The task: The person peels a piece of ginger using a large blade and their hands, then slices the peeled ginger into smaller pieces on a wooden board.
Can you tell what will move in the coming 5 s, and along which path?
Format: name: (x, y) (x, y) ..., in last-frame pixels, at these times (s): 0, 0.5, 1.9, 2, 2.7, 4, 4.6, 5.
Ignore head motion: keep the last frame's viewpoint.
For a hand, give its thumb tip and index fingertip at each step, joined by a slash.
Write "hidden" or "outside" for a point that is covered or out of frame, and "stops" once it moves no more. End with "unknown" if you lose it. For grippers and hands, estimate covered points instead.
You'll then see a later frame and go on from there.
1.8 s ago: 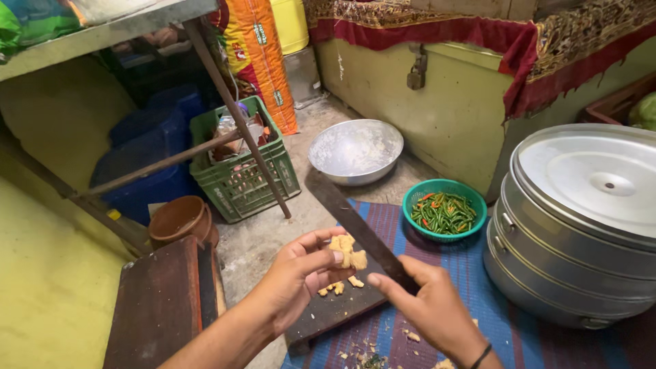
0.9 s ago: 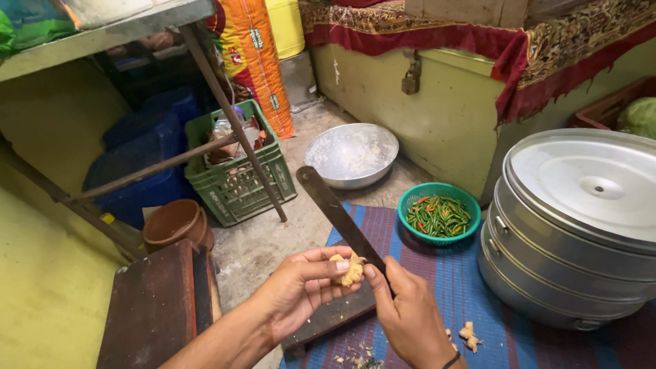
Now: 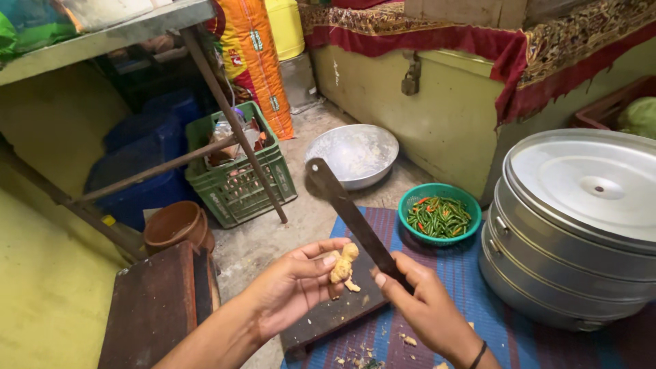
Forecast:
large knife with a red handle: (367, 238) (356, 249) (332, 278) (343, 266) (364, 237) (353, 243) (337, 256) (337, 260)
knobby piece of ginger: (343, 263) (352, 278) (331, 272) (334, 271) (330, 261) (347, 277) (350, 289) (352, 291)
left hand: (331, 258)/(347, 244) (344, 270)/(355, 267) (312, 238)/(330, 259) (318, 232)/(331, 256) (308, 237)/(338, 244) (335, 286)/(353, 273) (341, 291)/(370, 262) (347, 296)/(372, 259)
right hand: (375, 278)/(368, 276) (370, 274)/(380, 280) (329, 293)/(356, 286) (328, 293)/(356, 278) (348, 278)/(354, 265) (361, 272)/(370, 278) (359, 276)/(351, 281) (361, 272)/(373, 307)

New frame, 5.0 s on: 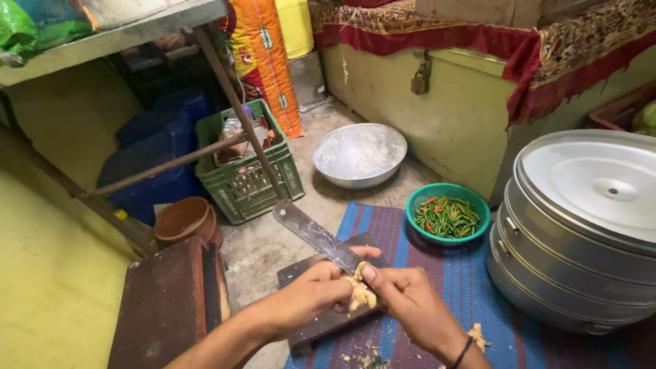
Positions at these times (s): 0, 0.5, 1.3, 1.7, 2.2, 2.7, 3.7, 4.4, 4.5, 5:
large knife with a red handle: (345, 258) (379, 239) (355, 264) (369, 254) (377, 245) (358, 267) (383, 243) (363, 245) (363, 245) (359, 258)
knobby piece of ginger: (360, 289) (356, 269) (363, 289) (351, 266) (361, 277) (353, 284) (343, 267) (348, 277) (347, 277) (344, 273)
left hand: (355, 294)/(380, 258) (349, 276)/(362, 252) (354, 289)/(358, 289) (345, 272)/(352, 249) (352, 269)/(367, 262) (346, 273)/(352, 284) (355, 266)/(364, 259) (347, 258)/(358, 272) (348, 258)/(358, 274) (353, 266)/(364, 269)
right hand: (369, 271)/(380, 306) (388, 285)/(376, 278) (373, 285)/(389, 315) (376, 284)/(371, 291) (371, 288)/(364, 285) (365, 295)/(365, 291) (369, 278)/(366, 285) (368, 276)/(372, 281) (368, 277)/(370, 281) (364, 287)/(372, 276)

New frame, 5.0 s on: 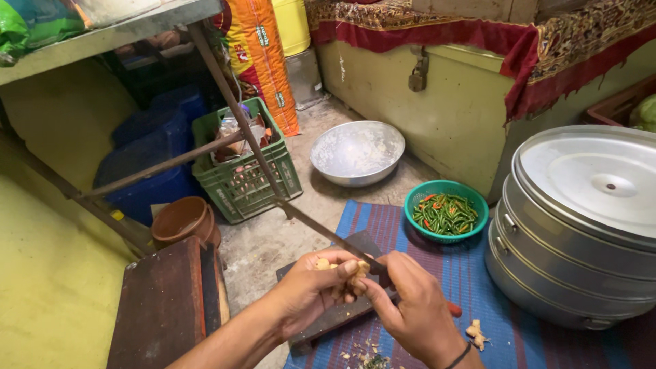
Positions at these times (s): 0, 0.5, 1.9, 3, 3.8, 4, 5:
large knife with a red handle: (359, 254) (373, 269) (353, 296) (383, 261) (386, 273) (379, 279) (369, 293)
knobby piece of ginger: (343, 270) (338, 266) (310, 301) (379, 274) (392, 283) (393, 284) (381, 298)
left hand: (352, 263)/(364, 266) (354, 269)/(364, 265) (317, 301)/(319, 304) (371, 268)/(378, 261) (379, 277)/(389, 274) (377, 284)/(388, 273) (376, 277)/(397, 285)
right hand: (364, 284)/(372, 272) (367, 289)/(376, 276) (371, 323)/(384, 328) (376, 296)/(395, 284) (381, 302)/(383, 294) (379, 310)/(389, 318) (378, 330)/(384, 311)

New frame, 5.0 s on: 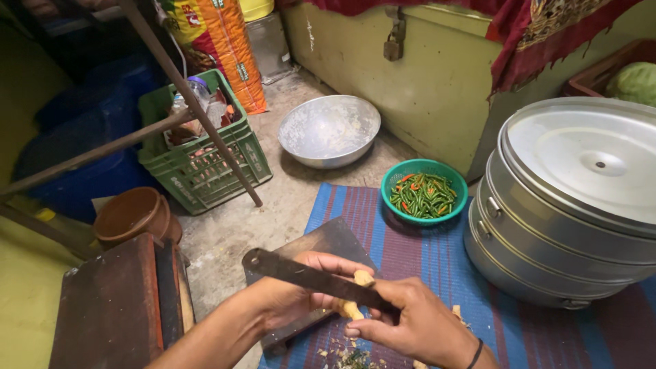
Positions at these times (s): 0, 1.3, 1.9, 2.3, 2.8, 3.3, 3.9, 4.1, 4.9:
large knife with a red handle: (340, 288) (329, 315) (344, 285) (335, 297) (337, 297) (364, 240) (358, 267) (373, 236) (344, 266)
knobby piece of ginger: (355, 295) (349, 286) (348, 286) (355, 298) (346, 271) (356, 259) (357, 255) (359, 260) (350, 251)
left hand: (348, 271)/(372, 277) (346, 275)/(361, 267) (340, 263)/(357, 264) (355, 281)/(368, 282) (342, 264)/(352, 262) (342, 254)/(349, 247) (338, 250)/(350, 247) (343, 252)/(353, 252) (328, 246)/(340, 242)
right hand: (352, 331)/(358, 307) (349, 329)/(369, 335) (364, 309)/(368, 307) (354, 320)/(357, 317) (364, 316)/(383, 335) (366, 272)/(386, 270) (353, 286)/(375, 278) (354, 275)/(380, 271) (345, 304)/(357, 282)

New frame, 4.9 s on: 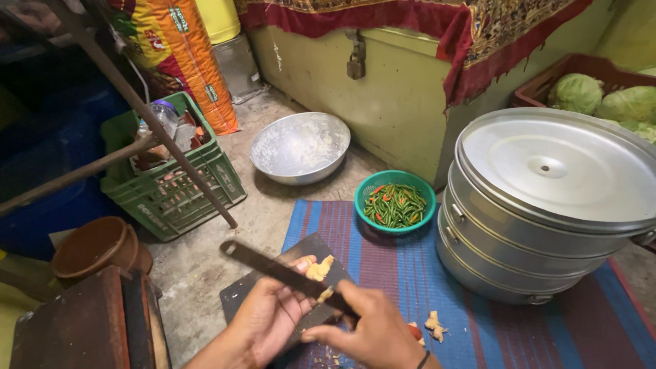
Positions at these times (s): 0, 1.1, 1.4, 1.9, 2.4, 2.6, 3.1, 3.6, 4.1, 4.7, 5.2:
large knife with a red handle: (313, 288) (329, 265) (292, 308) (296, 280) (299, 292) (304, 306) (316, 306) (283, 309) (308, 271) (302, 269) (298, 280)
knobby piece of ginger: (320, 272) hidden (250, 287) hidden hidden (233, 315) hidden hidden (252, 295) (278, 297) (263, 294)
left hand: (297, 269)/(310, 264) (309, 268)/(321, 266) (283, 268)/(302, 253) (284, 270)/(291, 275) (292, 281)/(305, 278) (296, 280)/(307, 278) (296, 277)/(306, 276) (304, 278)/(316, 285) (283, 260)/(295, 271) (299, 279)/(315, 273) (276, 270)/(293, 272)
right hand: (315, 328)/(327, 303) (337, 292)/(334, 293) (313, 340)/(334, 328) (295, 324)/(322, 299) (297, 321)/(322, 302) (300, 317)/(316, 307) (297, 316)/(313, 298) (288, 313)/(307, 305) (300, 308)/(320, 297) (307, 301)/(319, 295) (307, 311)/(317, 323)

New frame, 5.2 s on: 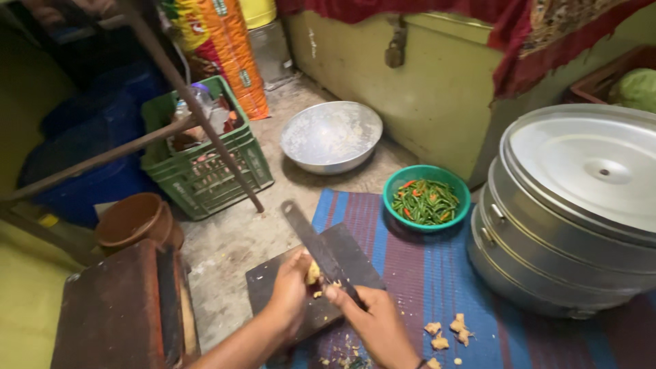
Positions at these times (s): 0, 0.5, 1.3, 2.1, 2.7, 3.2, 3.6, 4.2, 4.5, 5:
large knife with a red handle: (328, 265) (351, 288) (387, 318) (424, 305) (401, 264) (376, 257) (374, 258) (374, 252) (374, 254) (381, 255)
knobby piece of ginger: (313, 273) (259, 300) (288, 298) stops
small piece of ginger: (433, 328) (433, 328) (433, 328) (394, 304) (367, 287) (375, 288) (379, 283) (372, 273) (370, 276) (358, 264)
left hand: (306, 254)/(322, 258) (270, 294)/(265, 283) (309, 293)/(309, 276) (336, 321)/(337, 307) (361, 281)/(369, 271) (364, 287)/(375, 277) (366, 284)/(374, 276) (367, 286)/(373, 265) (361, 286)/(372, 267) (357, 278)/(360, 256)
right hand: (336, 297)/(343, 310) (358, 322)/(382, 335) (399, 345)/(408, 347) (431, 325)/(435, 323) (393, 284)/(386, 289) (371, 302)/(368, 283) (377, 291)/(370, 292) (381, 281)/(380, 305) (380, 285)/(374, 301) (387, 279)/(390, 322)

